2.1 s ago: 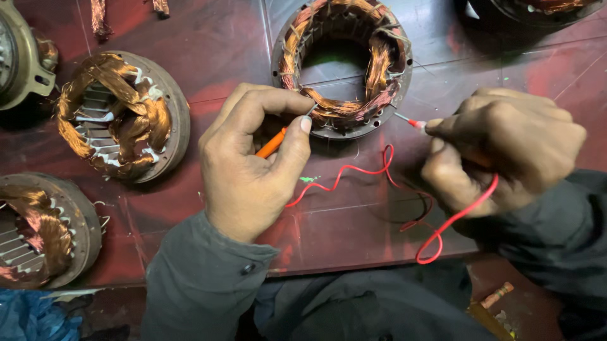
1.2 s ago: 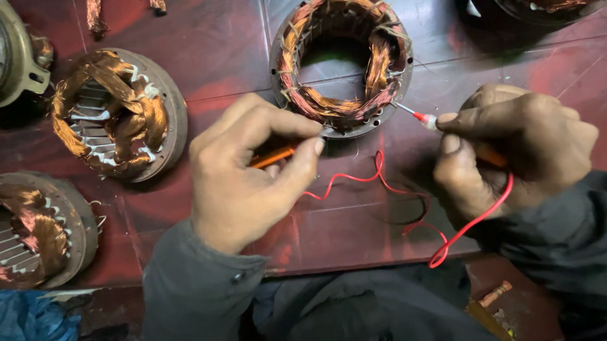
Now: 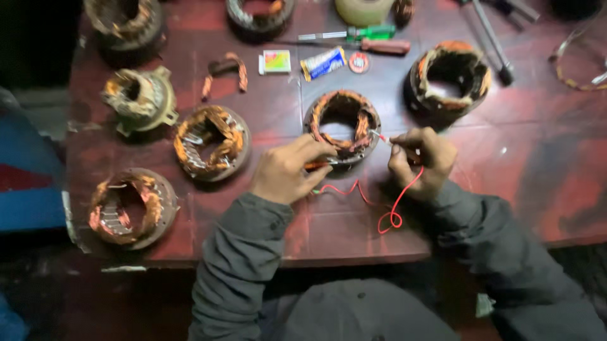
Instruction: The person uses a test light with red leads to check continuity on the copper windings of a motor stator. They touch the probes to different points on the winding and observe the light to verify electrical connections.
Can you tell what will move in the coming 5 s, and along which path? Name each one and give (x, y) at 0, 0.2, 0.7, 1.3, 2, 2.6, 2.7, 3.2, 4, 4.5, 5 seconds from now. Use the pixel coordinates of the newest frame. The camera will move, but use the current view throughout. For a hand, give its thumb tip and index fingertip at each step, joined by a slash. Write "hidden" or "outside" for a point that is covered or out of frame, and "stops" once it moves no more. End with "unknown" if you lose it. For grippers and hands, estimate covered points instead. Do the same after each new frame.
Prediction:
clear test light pen with orange cap and red lead: (400, 147) (406, 143) (398, 131) (402, 124) (401, 125) (403, 129) (404, 126) (401, 128) (402, 132) (401, 134) (402, 137)
orange test probe with red lead: (316, 165) (320, 163) (312, 156) (322, 151) (317, 146) (318, 145) (316, 142) (300, 146) (290, 144) (293, 146) (295, 146)
left hand: (331, 167)/(334, 150) (332, 167)/(333, 153) (328, 154)/(331, 141) (330, 153)/(332, 138) (339, 145)/(329, 134) (337, 137)/(326, 130) (336, 137)/(327, 131) (316, 129)/(321, 129) (309, 125)/(307, 127) (309, 126)/(309, 128) (311, 129)/(311, 132)
right hand: (394, 137)/(398, 135) (402, 135)/(404, 130) (396, 125)/(399, 119) (399, 120)/(401, 109) (399, 123)/(400, 113) (400, 126)/(403, 117) (403, 124)/(405, 113) (399, 128)/(405, 117) (398, 129)/(403, 121) (399, 132)/(402, 125) (400, 135)/(402, 129)

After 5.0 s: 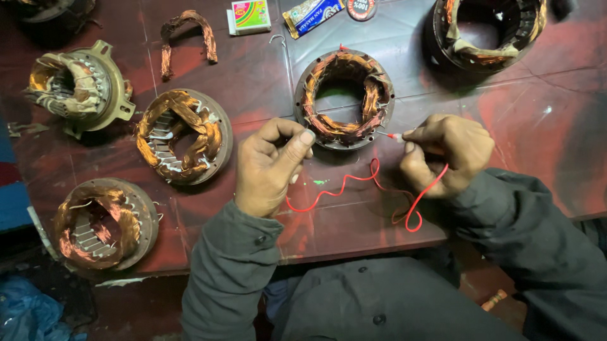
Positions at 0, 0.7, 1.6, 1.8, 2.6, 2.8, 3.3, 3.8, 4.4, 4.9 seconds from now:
clear test light pen with orange cap and red lead: (417, 143) (403, 161) (376, 111) (378, 108) (378, 106) (379, 103) (388, 95) (449, 74) (409, 78) (372, 91)
right hand: (414, 139)/(418, 135) (399, 158)/(405, 154) (371, 105)/(373, 100) (372, 99)/(375, 96) (378, 97)/(374, 96) (379, 93)/(377, 92) (389, 97)/(391, 88) (470, 82)/(462, 62) (383, 84)/(401, 67) (353, 98)/(344, 81)

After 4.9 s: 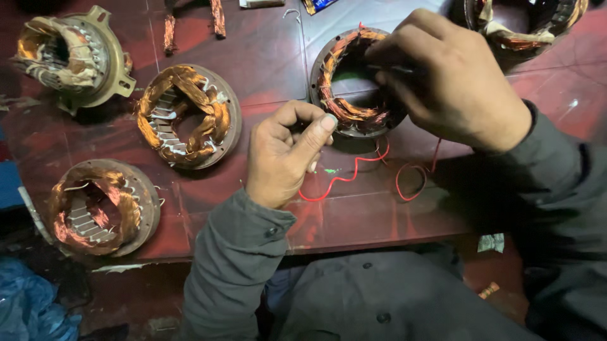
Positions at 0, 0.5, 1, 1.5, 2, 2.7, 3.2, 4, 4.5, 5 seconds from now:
clear test light pen with orange cap and red lead: (403, 68) (411, 68) (420, 67) (419, 112) (424, 105) (453, 55) (433, 86) (502, 24) (450, 94) (442, 105)
right hand: (380, 76)/(373, 57) (369, 100)/(374, 82) (399, 71)/(402, 63) (410, 126)/(371, 97) (404, 120)/(388, 103) (410, 68)/(400, 57) (403, 100)/(388, 81) (472, 22)/(465, 36) (421, 93)/(434, 67) (407, 106)/(412, 90)

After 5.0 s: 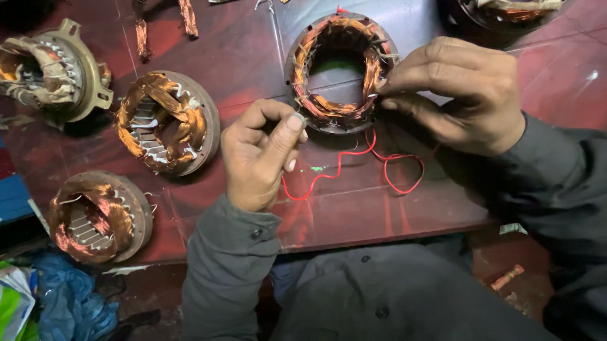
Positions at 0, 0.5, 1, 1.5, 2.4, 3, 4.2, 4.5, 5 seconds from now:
left hand: (293, 119)/(297, 120) (295, 121)/(298, 122) (297, 122)/(299, 124) (298, 123)/(300, 123) (300, 124)/(301, 126) stops

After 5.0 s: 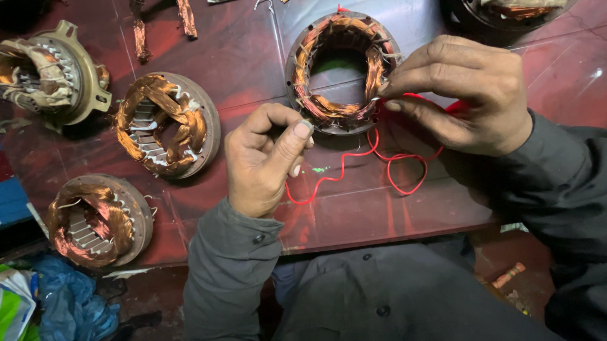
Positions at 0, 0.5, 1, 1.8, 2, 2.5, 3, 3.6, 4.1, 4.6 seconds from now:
clear test light pen with orange cap and red lead: (425, 99) (425, 98) (426, 97) (450, 53) (442, 72) (494, 53) (476, 75) (466, 67) (447, 64) (440, 56)
right hand: (390, 103)/(391, 85) (390, 103)/(390, 84) (393, 99)/(395, 83) (467, 58)/(444, 2) (434, 71)/(429, 30) (450, 62)/(451, 43) (462, 84)/(450, 55) (477, 78)/(437, 62) (454, 71)/(454, 48) (461, 58)/(447, 49)

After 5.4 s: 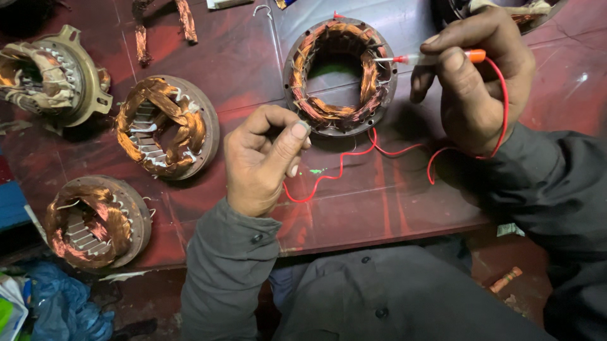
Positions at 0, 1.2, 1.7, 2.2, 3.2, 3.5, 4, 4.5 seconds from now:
clear test light pen with orange cap and red lead: (435, 59) (437, 57) (435, 59) (431, 59) (450, 37) (441, 37) (410, 34) (422, 24)
orange test probe with red lead: (285, 152) (283, 150) (283, 149) (283, 149) (267, 128) (275, 124) (265, 140) (275, 142)
motor stator with copper windings: (340, 77) (340, 77) (340, 77) (340, 77) (340, 77) (340, 77) (332, 77) (347, 58)
left hand: (299, 128)/(301, 129) (297, 126)/(299, 126) (297, 125)/(298, 127) (298, 126)/(300, 126) (260, 103)/(261, 92) (274, 99)/(272, 97) (259, 100)/(263, 97) (283, 127)/(283, 129)
right hand: (452, 57)/(440, 51) (445, 38)/(444, 51) (441, 44)/(439, 54) (437, 44)/(435, 50) (470, 31)/(449, 25) (428, 32)/(418, 22) (405, 51)/(399, 20) (400, 57)/(413, 6)

